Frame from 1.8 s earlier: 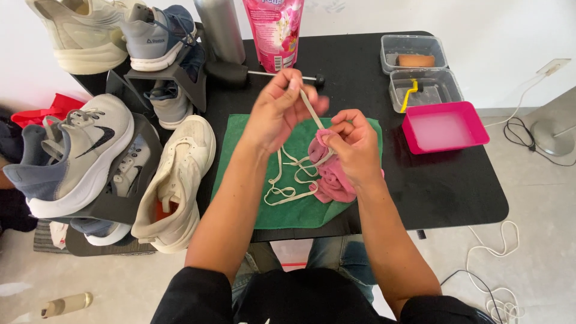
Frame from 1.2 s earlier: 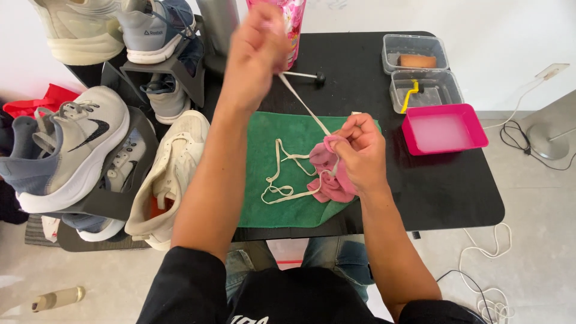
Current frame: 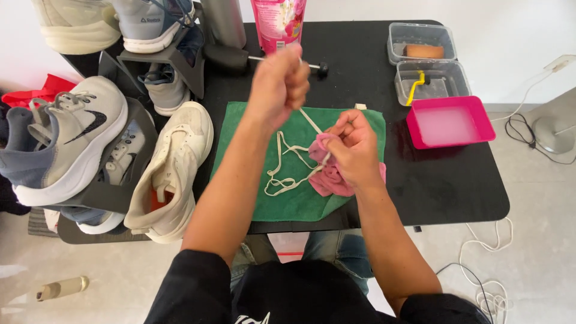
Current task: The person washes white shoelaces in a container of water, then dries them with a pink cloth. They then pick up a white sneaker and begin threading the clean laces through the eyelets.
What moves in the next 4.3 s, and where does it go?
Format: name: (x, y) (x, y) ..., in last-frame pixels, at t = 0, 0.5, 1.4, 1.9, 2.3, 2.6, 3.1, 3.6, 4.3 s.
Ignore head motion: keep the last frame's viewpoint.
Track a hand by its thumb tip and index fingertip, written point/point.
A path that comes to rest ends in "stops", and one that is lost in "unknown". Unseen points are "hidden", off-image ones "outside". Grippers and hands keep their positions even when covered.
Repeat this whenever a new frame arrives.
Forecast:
white shoelace: (304, 157) (301, 151) (316, 155) (305, 149) (301, 149) (309, 160) (311, 127) (296, 143) (305, 151)
left hand: (300, 49)/(283, 73) (330, 128)/(313, 137) (328, 74)/(331, 98) (304, 49)/(288, 69) (313, 85)/(305, 93) (328, 132)/(315, 146) (304, 77)/(306, 89) (327, 88)/(307, 103) (309, 138)/(302, 139)
right hand: (325, 136)/(338, 130) (339, 133)/(358, 117) (325, 142)/(347, 130) (319, 144)/(341, 136) (332, 144)/(353, 140) (327, 138)/(353, 131) (320, 140)/(346, 134) (322, 145)/(342, 140) (311, 144)/(329, 122)

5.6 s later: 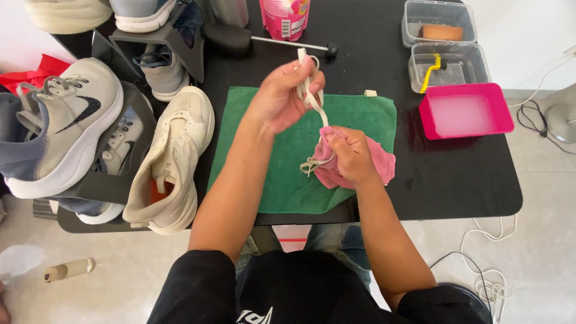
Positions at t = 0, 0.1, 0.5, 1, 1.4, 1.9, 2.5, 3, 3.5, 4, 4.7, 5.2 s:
white shoelace: (315, 103) (317, 99) (309, 86) (322, 126) (324, 131) (330, 118) (323, 116) (333, 135) (331, 119) (295, 100) (291, 118) (271, 100)
left hand: (310, 61)/(308, 76) (314, 66)/(310, 82) (288, 57)/(300, 70) (338, 109)/(326, 113) (333, 121)/(326, 123) (330, 103)/(313, 110) (302, 65)/(288, 86) (333, 127)/(336, 136) (324, 112)/(317, 121) (271, 62)/(285, 67) (288, 87)/(289, 101) (243, 62)/(251, 80)
right hand: (328, 135)/(330, 156) (330, 132)/(330, 154) (334, 127)/(330, 148) (341, 123)/(345, 140) (342, 127)/(343, 142) (344, 124)/(340, 140) (339, 151)/(354, 166) (343, 133)/(350, 147) (334, 128)/(343, 146) (324, 149)/(324, 164) (337, 139)/(345, 152) (340, 139)/(345, 153)

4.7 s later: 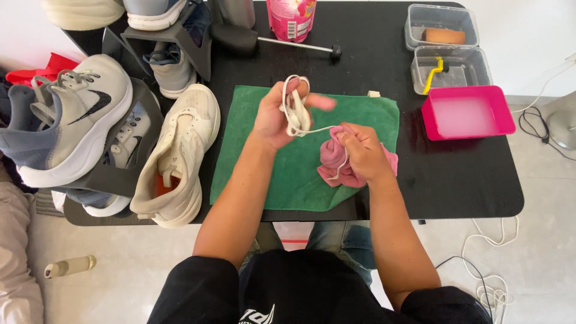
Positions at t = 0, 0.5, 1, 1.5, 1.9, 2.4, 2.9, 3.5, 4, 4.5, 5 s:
white shoelace: (297, 112) (278, 94) (329, 117) (334, 113) (316, 90) (321, 105) (327, 103) (302, 88) (337, 93) (346, 122) (344, 128)
pink cloth: (344, 160) (345, 159) (345, 159) (344, 158) (344, 157) (344, 160) (342, 158) (344, 154) (343, 153) (352, 158) (380, 155)
left hand: (295, 81)/(295, 96) (251, 56)/(259, 74) (329, 139)/(349, 98) (337, 126)/(327, 126) (314, 85)/(320, 92) (322, 113)/(336, 98) (335, 103)/(330, 123) (304, 72)/(306, 97) (332, 98)/(353, 104) (337, 114)/(348, 124) (318, 109)/(330, 121)
right hand: (341, 135)/(348, 148) (344, 135)/(349, 148) (344, 135)/(350, 147) (345, 131)/(346, 141) (334, 134)/(333, 144) (340, 137)/(347, 151) (336, 129)/(342, 143) (351, 129)/(347, 146) (381, 112)/(347, 110) (375, 122)/(370, 134) (442, 112)/(442, 140)

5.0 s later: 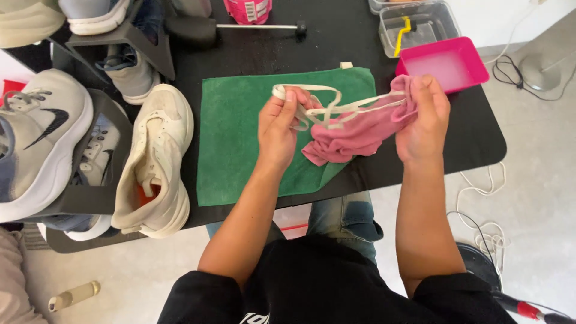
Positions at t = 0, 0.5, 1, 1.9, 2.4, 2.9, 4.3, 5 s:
white shoelace: (320, 106) (270, 116) (286, 120) (358, 97) (338, 132) (346, 141) (349, 85) (321, 116)
pink cloth: (362, 128) (431, 152) (421, 151) stops
white sneaker with orange insole: (155, 162) (155, 162) (155, 162) (155, 162) (155, 150) (161, 154) (265, 113) (265, 113)
left hand: (289, 90)/(304, 101) (257, 94)/(272, 104) (287, 101)/(306, 126) (229, 144)/(233, 149) (175, 187)/(151, 192) (153, 160)/(144, 159) (230, 110)/(218, 72) (238, 152)/(239, 123)
right hand: (414, 73)/(419, 101) (536, 108)/(525, 123) (336, 134)/(346, 101) (402, 74)/(379, 91) (341, 96)/(339, 103) (356, 136)/(356, 125) (344, 72)/(348, 69) (297, 116)/(303, 101)

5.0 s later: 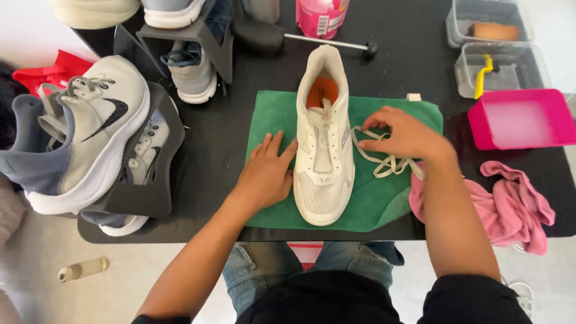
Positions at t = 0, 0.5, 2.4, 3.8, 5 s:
white shoelace: (385, 153) (395, 157) (449, 227) (408, 171) (394, 175)
left hand: (288, 174)/(294, 143) (288, 169)/(280, 128) (367, 167)/(377, 113) (334, 172)/(363, 160) (301, 179)/(290, 162)
right hand: (361, 148)/(367, 132) (393, 159)/(389, 151) outside (566, 91)/(552, 60) (323, 171)/(316, 171)

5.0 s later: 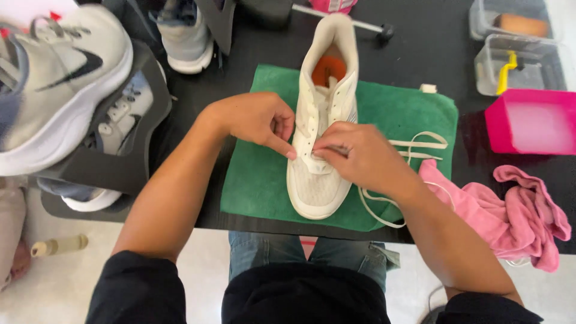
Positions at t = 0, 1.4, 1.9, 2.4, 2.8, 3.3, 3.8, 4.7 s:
white shoelace: (400, 162) (394, 156) (393, 154) (393, 152) (393, 153) (395, 153) (395, 153) (395, 162)
left hand: (294, 160)/(284, 141) (304, 157)/(287, 146) (306, 157)/(289, 141) (302, 158)/(289, 145) (304, 156)/(290, 144) (299, 165)/(289, 156) (293, 158)/(283, 162) (295, 165)/(281, 156)
right hand: (319, 153)/(311, 151) (318, 148)/(309, 151) (315, 151)/(312, 157) (315, 148)/(310, 150) (316, 154)/(322, 142) (313, 150)/(312, 135) stops

